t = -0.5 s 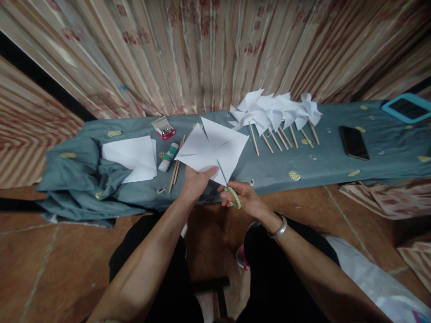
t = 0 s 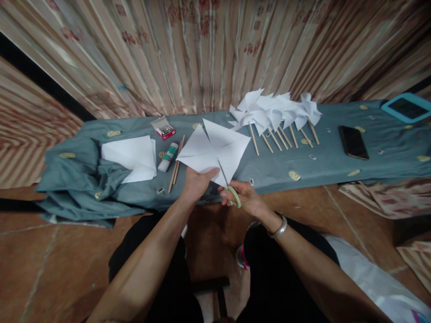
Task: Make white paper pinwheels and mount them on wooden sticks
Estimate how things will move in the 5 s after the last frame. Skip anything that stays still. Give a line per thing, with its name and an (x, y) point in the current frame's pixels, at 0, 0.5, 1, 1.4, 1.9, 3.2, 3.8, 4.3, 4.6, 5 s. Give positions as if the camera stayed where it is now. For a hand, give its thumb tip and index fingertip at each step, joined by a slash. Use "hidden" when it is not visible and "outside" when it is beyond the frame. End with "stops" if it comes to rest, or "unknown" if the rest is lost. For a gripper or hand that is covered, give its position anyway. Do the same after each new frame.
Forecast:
white paper square with diagonal slits: (213, 151) (215, 152) (214, 153) (211, 153) hidden (210, 163) (206, 162) stops
green-handled scissors: (228, 187) (229, 186) (228, 186) (227, 187) (244, 183) (248, 153) (245, 159) (248, 158) stops
green and white glue stick: (169, 156) (169, 156) (169, 156) (169, 156) (169, 156) (169, 156) (166, 158) (163, 146) (193, 170) (221, 162)
white glue stick cap: (163, 167) (163, 167) (163, 167) (163, 167) (163, 167) (163, 167) (161, 168) (155, 155) (177, 179) (188, 171)
right hand: (218, 195)/(221, 195) (219, 194)/(221, 196) (218, 194)/(222, 196) (216, 196)/(219, 194) (234, 193)/(238, 182) (254, 156)/(252, 152) (246, 161)/(249, 160) (229, 152)/(230, 148) (192, 171)/(196, 163) (218, 159)/(221, 163)

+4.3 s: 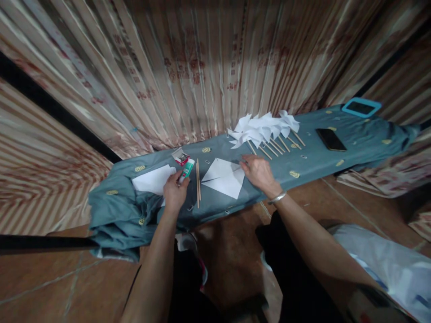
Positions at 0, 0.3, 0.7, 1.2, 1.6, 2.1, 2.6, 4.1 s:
green and white glue stick: (187, 170) (218, 183) (238, 173) (241, 162) (243, 160) (238, 163) (236, 164) (231, 165)
white glue stick cap: (182, 179) (208, 192) (214, 185) (189, 182) stops
left hand: (190, 178)/(188, 173) (216, 194)/(216, 184) (219, 192)/(215, 182) (192, 181)/(193, 174) (218, 185)/(220, 176) (236, 196)/(233, 181) (236, 195)/(233, 182) (236, 197)/(232, 185)
right hand: (241, 165)/(240, 162) (221, 183)/(218, 178) (237, 171)/(239, 174) (242, 155)/(239, 160) (241, 158)/(242, 161) (237, 157)/(238, 164) (230, 169)/(234, 167) (224, 170)/(229, 169)

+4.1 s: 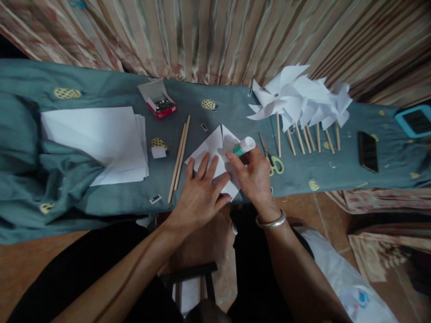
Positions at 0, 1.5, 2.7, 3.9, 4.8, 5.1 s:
green and white glue stick: (240, 149) (235, 154) (240, 154) (238, 148) (255, 149) (255, 149)
right hand: (228, 153)/(234, 152) (224, 161)/(230, 157) (229, 159)/(235, 156) (225, 154)/(232, 152) (259, 140)/(253, 146) (261, 142)/(251, 146)

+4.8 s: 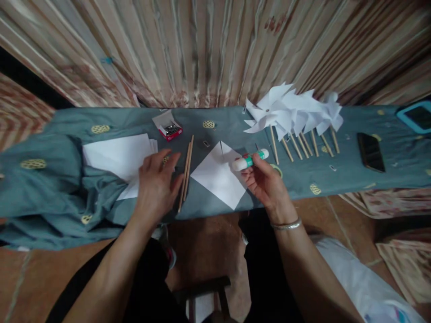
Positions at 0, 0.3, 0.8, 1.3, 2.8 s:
green and white glue stick: (250, 161) (250, 161) (238, 168) (236, 168) (181, 158)
white glue stick cap: (171, 169) (172, 169) (209, 176) (210, 176) hidden
left hand: (183, 174)/(182, 157) (174, 173)/(178, 162) (214, 183)/(209, 170) (216, 183)/(211, 171) (183, 170)/(173, 160)
right hand: (252, 154)/(249, 158) (253, 155)/(247, 158) (240, 167)/(234, 164) (236, 168)/(231, 166) (250, 172)/(246, 167)

